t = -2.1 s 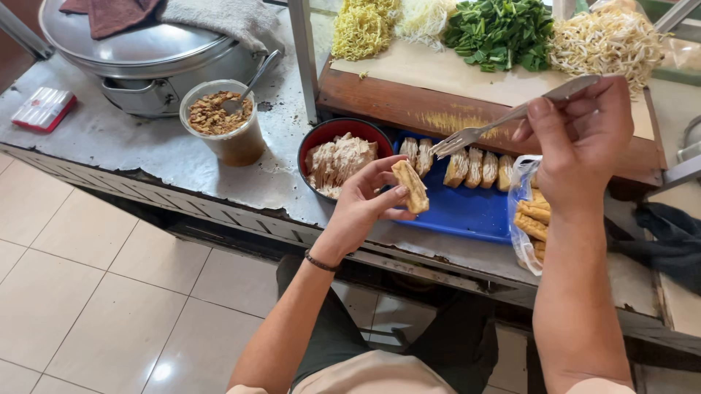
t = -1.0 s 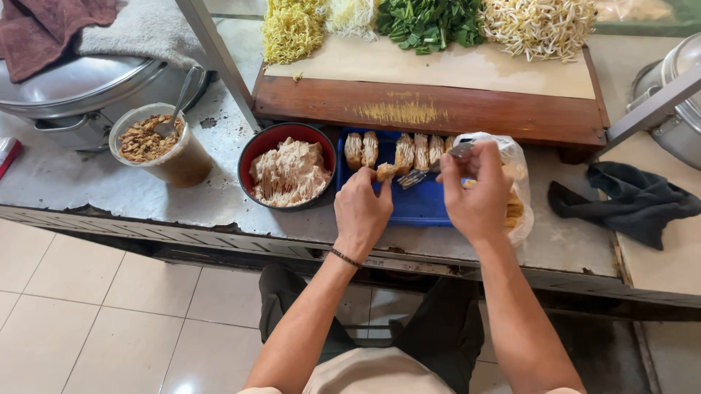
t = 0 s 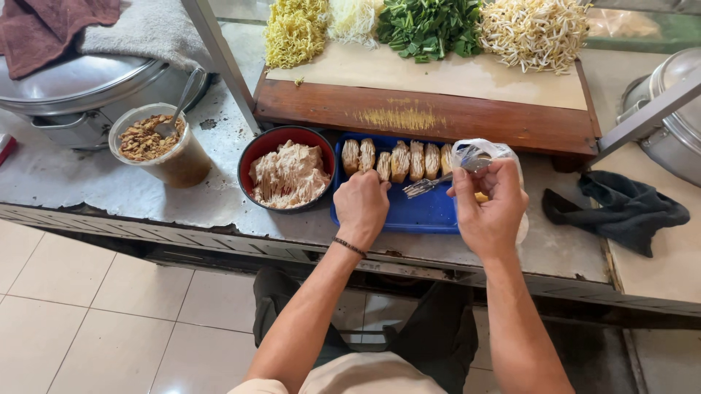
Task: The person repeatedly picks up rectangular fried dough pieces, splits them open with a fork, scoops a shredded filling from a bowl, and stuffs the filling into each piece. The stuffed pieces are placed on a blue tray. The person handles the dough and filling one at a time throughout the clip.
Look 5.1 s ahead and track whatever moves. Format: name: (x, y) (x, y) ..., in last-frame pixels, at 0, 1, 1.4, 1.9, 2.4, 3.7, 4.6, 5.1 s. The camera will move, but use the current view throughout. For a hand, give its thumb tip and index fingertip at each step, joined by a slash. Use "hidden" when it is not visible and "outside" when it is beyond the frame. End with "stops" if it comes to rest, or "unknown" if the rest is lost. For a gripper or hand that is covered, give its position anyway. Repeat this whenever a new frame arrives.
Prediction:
metal fork: (441, 180) (589, 162) (613, 173) (588, 163) (398, 175) (370, 186) (364, 189) (360, 186)
rectangular fried dough piece: hidden (491, 194) (499, 194) (450, 181) (363, 175) (341, 177) (333, 182) (334, 175)
left hand: (387, 187)/(376, 189) (469, 198)/(467, 192) (498, 205)/(481, 195) (445, 181)/(452, 182) (377, 184)/(371, 152) (340, 175)/(343, 159) (339, 172)/(347, 166) (331, 166)/(338, 157)
right hand: (459, 171)/(473, 168) (616, 157)/(650, 179) (646, 171)/(682, 193) (626, 161)/(652, 173) (393, 171)/(388, 162) (373, 183)/(366, 182) (365, 186)/(362, 187) (361, 186)/(357, 183)

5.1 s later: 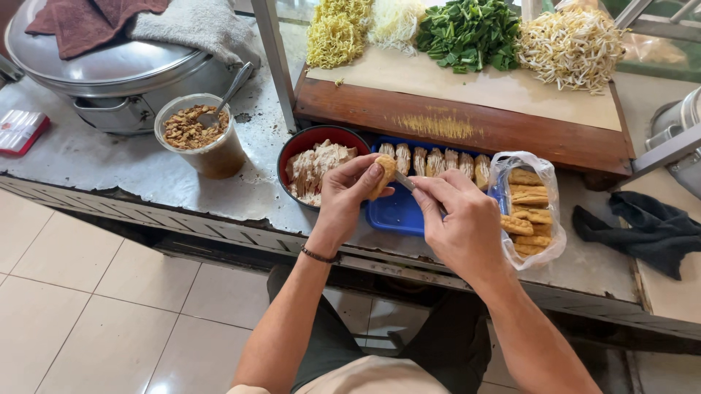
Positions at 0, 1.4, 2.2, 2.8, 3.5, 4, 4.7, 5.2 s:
metal fork: (414, 187) (411, 188) (415, 186) (411, 178) (409, 180) hidden hidden (360, 186)
rectangular fried dough piece: (381, 175) (383, 169) (377, 164) (394, 164) (390, 162) (396, 167) (360, 162) (332, 161)
left hand: (379, 166)/(384, 158) (380, 167)/(381, 152) (370, 163)/(372, 150) (389, 175)/(389, 158) (386, 171)/(383, 155) (391, 174)/(387, 154) (378, 177)/(367, 156) (340, 173)/(332, 148)
right hand: (416, 188)/(410, 185) (414, 190)/(409, 187) (419, 186)/(416, 184) (408, 177)/(406, 175) (409, 183)/(404, 181) (401, 188)/(396, 183) (390, 191)/(381, 185) (369, 191)/(366, 186)

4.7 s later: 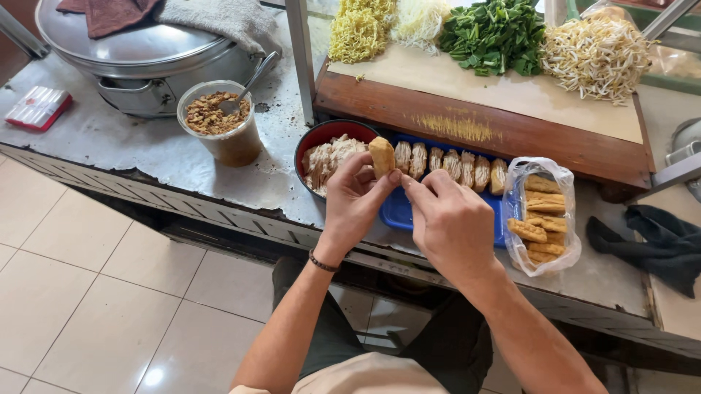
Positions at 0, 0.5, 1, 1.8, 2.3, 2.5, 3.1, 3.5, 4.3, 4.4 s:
metal fork: hidden (380, 181) (378, 180) (373, 177) (379, 153) (364, 142) (325, 166) (363, 150) (407, 140) (400, 149)
rectangular fried dough piece: (382, 158) (354, 155) (371, 165) (357, 165) (301, 147) (285, 157) (280, 162) (272, 164) (333, 153) (336, 150)
left hand: (399, 174)/(389, 152) (361, 168)/(355, 142) (371, 178)/(368, 150) (355, 179)/(356, 150) (308, 158)/(300, 134) (293, 165)/(282, 147) (289, 165)/(279, 154) (281, 167)/(274, 154) (340, 166)/(335, 148) (345, 164)/(339, 146)
right hand: (411, 188)/(402, 182) (390, 187)/(386, 182) (385, 185)/(382, 184) (382, 185)/(381, 182) (378, 159)/(383, 155) (374, 138)/(392, 132) (326, 166)/(335, 166) (375, 142)/(388, 143) (417, 142)/(436, 145) (410, 153)/(432, 153)

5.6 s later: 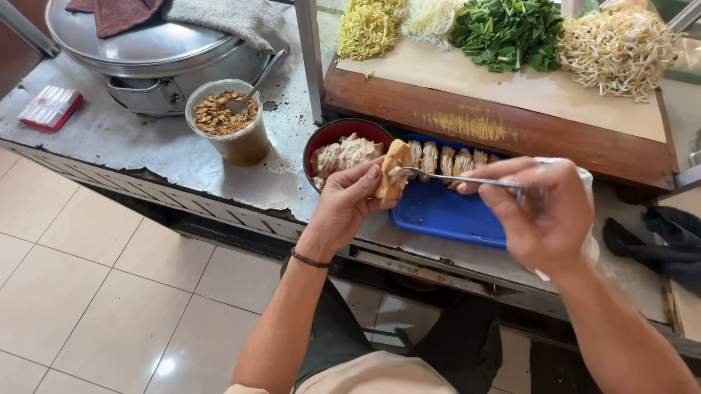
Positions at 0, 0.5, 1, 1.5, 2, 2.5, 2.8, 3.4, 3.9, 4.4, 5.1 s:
metal fork: (469, 181) (483, 145) (479, 164) (464, 184) (461, 172) (464, 175) (382, 171) (353, 183) (341, 191) (368, 166) (450, 163)
rectangular fried dough piece: (393, 170) (409, 194) (396, 172) (385, 174) (402, 212) (380, 200) (300, 174) (299, 174) (301, 175) (302, 171) (368, 158)
left hand: (377, 175)/(391, 158) (403, 204)/(414, 179) (400, 189)/(388, 163) (390, 185)/(377, 159) (396, 215)/(407, 198) (375, 203)/(379, 190) (291, 174)/(294, 165) (291, 176)/(291, 165) (292, 176)/(294, 165) (292, 171)/(294, 160) (362, 165)/(359, 148)
right hand: (486, 191)/(514, 187) (498, 136)/(528, 128) (511, 170)/(538, 181) (494, 188)/(524, 189) (467, 165)/(491, 157) (485, 180)/(526, 190) (390, 167)/(397, 167) (358, 177)/(371, 177) (341, 192)/(346, 193) (375, 170)/(390, 178) (471, 159)/(491, 167)

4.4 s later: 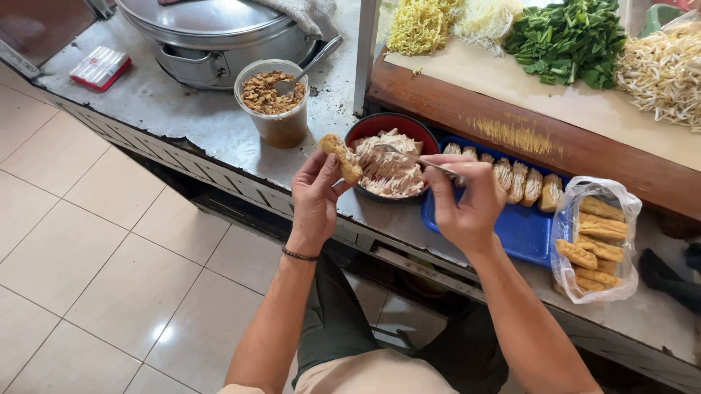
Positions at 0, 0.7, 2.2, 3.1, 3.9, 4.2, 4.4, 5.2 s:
metal fork: (418, 161) (498, 167) (481, 223) (479, 227) (528, 249) (559, 233) (566, 227) (530, 177)
rectangular fried dough piece: (342, 159) (415, 153) (426, 153) (443, 166) (446, 166) (476, 189) (481, 189) (489, 183)
left hand: (332, 157)/(335, 146) (407, 159)/(405, 142) (414, 154)/(418, 148) (430, 171)/(429, 161) (434, 172)/(425, 145) (467, 194)/(460, 176) (472, 191)/(464, 172) (476, 197)/(467, 193)
right hand: (425, 165)/(440, 176) (522, 166)/(542, 177) (483, 249)/(493, 262) (486, 264)/(498, 279) (532, 286)/(556, 297) (564, 247)/(577, 263) (554, 214)/(566, 227) (548, 183)/(537, 195)

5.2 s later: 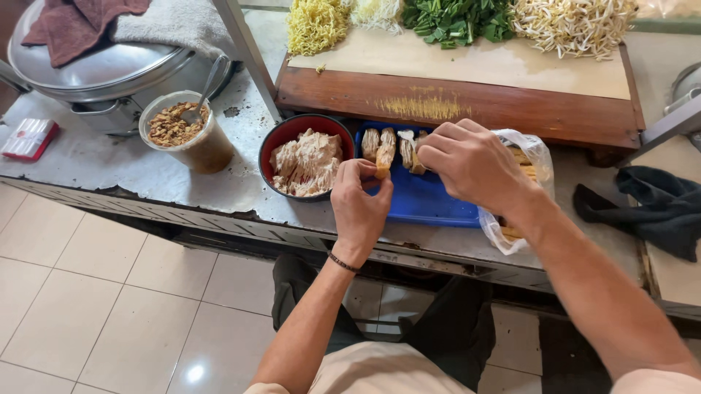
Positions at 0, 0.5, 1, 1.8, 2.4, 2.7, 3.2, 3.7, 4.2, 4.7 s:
metal fork: (414, 146) (414, 155) (422, 161) (430, 160) (437, 145) (429, 151) (416, 135) (510, 113) (634, 129) (609, 131)
rectangular fried dough piece: (384, 160) (381, 162) (395, 158) (405, 151) stops
rectangular fried dough piece: hidden hidden hidden hidden hidden hidden hidden (525, 178) (538, 191) (471, 178)
left hand: (385, 175)/(373, 174) (384, 176)/(371, 177) (399, 172)/(387, 172) (405, 170)/(394, 163) (408, 169)/(394, 163) (405, 167)/(395, 168) (405, 166)/(395, 169) (475, 184)/(467, 177) (517, 176)/(519, 181) (467, 173)/(464, 194)
right hand: (430, 147)/(426, 161) (428, 164)/(433, 174) (434, 174)/(440, 181) (440, 172)/(445, 178) (430, 147)/(445, 147) (427, 153)/(440, 154) (417, 137)/(429, 136) (517, 113)/(541, 116) (661, 132)/outside (644, 125)/(690, 132)

